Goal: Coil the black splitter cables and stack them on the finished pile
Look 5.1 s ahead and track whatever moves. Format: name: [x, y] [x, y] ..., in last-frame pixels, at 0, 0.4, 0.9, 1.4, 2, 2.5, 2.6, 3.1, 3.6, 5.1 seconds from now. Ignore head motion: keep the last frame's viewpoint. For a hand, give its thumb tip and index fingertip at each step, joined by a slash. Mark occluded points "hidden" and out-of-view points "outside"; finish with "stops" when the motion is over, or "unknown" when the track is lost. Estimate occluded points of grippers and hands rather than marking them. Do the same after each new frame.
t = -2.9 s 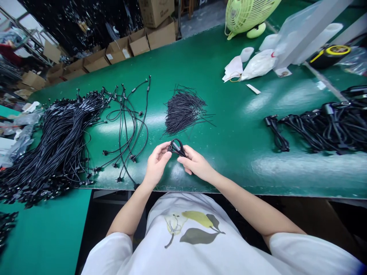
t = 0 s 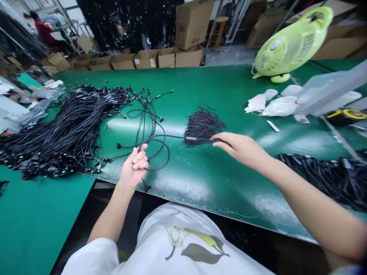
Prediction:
black splitter cable: [166, 137] [185, 168] [186, 157] [181, 148] [192, 164] [195, 170] [196, 171] [203, 169] [196, 177] [192, 158]
left hand: [139, 148]/[145, 146] [187, 171]/[191, 174] [171, 150]/[178, 163] [168, 150]/[176, 159] [189, 168]/[190, 177] [204, 187]/[199, 189] [205, 187]/[197, 189] [196, 178]/[192, 187] [194, 184]/[189, 187] [192, 162]/[192, 165]
right hand: [215, 142]/[211, 140] [186, 167]/[188, 172] [195, 149]/[192, 154] [198, 144]/[193, 150] [187, 155]/[176, 159] [184, 165]/[183, 171] [187, 161]/[185, 163] [191, 170]/[192, 164] [198, 183]/[198, 184] [214, 158]/[213, 160]

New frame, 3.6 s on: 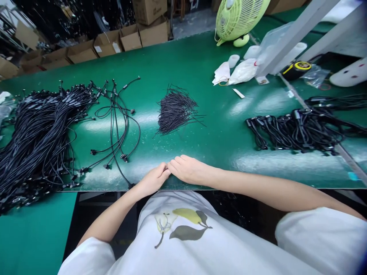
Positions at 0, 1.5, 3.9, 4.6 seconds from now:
black splitter cable: [167, 166] [159, 149] [164, 151] [165, 162]
left hand: [171, 170]/[168, 175] [162, 152]/[165, 154] [153, 139]/[172, 153] [166, 157]/[173, 151]
right hand: [174, 169]/[175, 170] [186, 140]/[186, 142] [163, 159]/[171, 162] [165, 157]/[171, 165]

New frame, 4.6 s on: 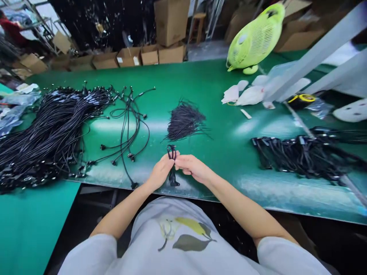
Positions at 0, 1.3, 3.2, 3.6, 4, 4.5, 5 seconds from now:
black splitter cable: [172, 163] [174, 167] [317, 135] hidden hidden hidden hidden
black splitter cable: [149, 131] [149, 131] [149, 131] [149, 131] [149, 131] [150, 109] [121, 118]
left hand: [175, 158]/[181, 155] [174, 151]/[180, 155] [138, 152]/[136, 143] [124, 154]/[123, 149] [117, 149]/[121, 146] [125, 158]/[128, 153] [115, 147]/[118, 144]
right hand: [173, 159]/[177, 168] [179, 175]/[175, 159] [302, 132]/[274, 138] unknown

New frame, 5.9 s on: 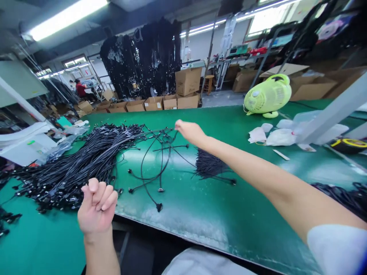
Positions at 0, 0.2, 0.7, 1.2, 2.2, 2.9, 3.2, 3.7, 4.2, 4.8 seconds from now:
black splitter cable: [172, 136] [161, 118] [178, 165] [194, 166] [206, 164] [207, 187] [208, 182] [214, 201] [214, 213] [217, 216]
left hand: [87, 183]/[92, 186] [89, 187]/[91, 184] [135, 180]/[139, 176] [154, 169]/[160, 166] [167, 171]/[172, 171] [206, 195]/[206, 196] [201, 186]/[207, 197] [205, 194]/[204, 213] [213, 217]/[213, 228] [235, 239]/[230, 234]
right hand: [178, 128]/[178, 128] [178, 105]/[177, 105] [200, 178]/[201, 179] [238, 178]/[233, 179] [263, 181]/[243, 172] [212, 205]/[214, 212] [218, 181]/[212, 188] [218, 196]/[209, 203] [212, 205]/[194, 210] [206, 208]/[199, 211]

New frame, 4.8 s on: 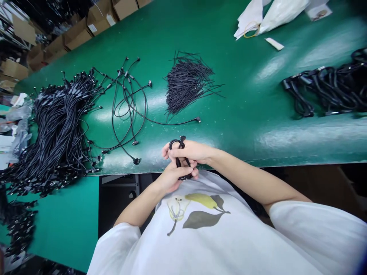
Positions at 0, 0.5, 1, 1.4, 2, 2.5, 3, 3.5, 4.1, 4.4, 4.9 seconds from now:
black splitter cable: [180, 155] [184, 156] [185, 153] [189, 161] [188, 162] [187, 159] [188, 158] [176, 134] [186, 134] [185, 140] [183, 133]
left hand: [194, 169]/[193, 164] [183, 154]/[193, 157] [180, 149]/[188, 161] [189, 158]/[194, 164] [188, 161]/[186, 167] [187, 162]/[186, 169] [188, 159]/[186, 167] [177, 142]/[180, 147] [181, 143]/[182, 132] [184, 146]/[190, 144] [185, 149]/[187, 135]
right hand: [166, 154]/[165, 156] [172, 129]/[170, 142] [174, 125]/[171, 134] [177, 121]/[177, 138] [193, 162]/[191, 160] [191, 158]/[194, 159] [192, 160]/[195, 160] [226, 97]/[227, 99] [186, 146]/[188, 150] [185, 153]/[184, 150] [182, 145]/[187, 149]

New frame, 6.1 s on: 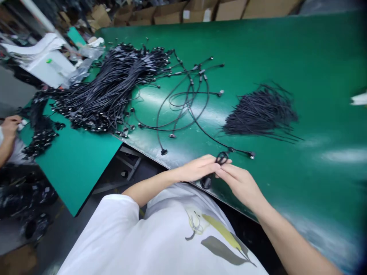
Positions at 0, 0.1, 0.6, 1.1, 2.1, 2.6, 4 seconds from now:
black splitter cable: [216, 166] [224, 166] [229, 173] outside hidden hidden hidden
black splitter cable: [177, 119] [177, 119] [177, 119] [177, 119] [200, 58] [216, 148] [214, 161]
left hand: [222, 167]/[231, 170] [227, 172]/[233, 169] [233, 177]/[227, 182] [176, 133]/[176, 123] [136, 118]/[137, 125] [210, 159]/[218, 155] [222, 162]/[217, 172]
right hand: [214, 170]/[216, 178] [215, 167]/[219, 177] [227, 179]/[224, 167] outside outside [233, 155]/[238, 155] [239, 144]/[224, 145]

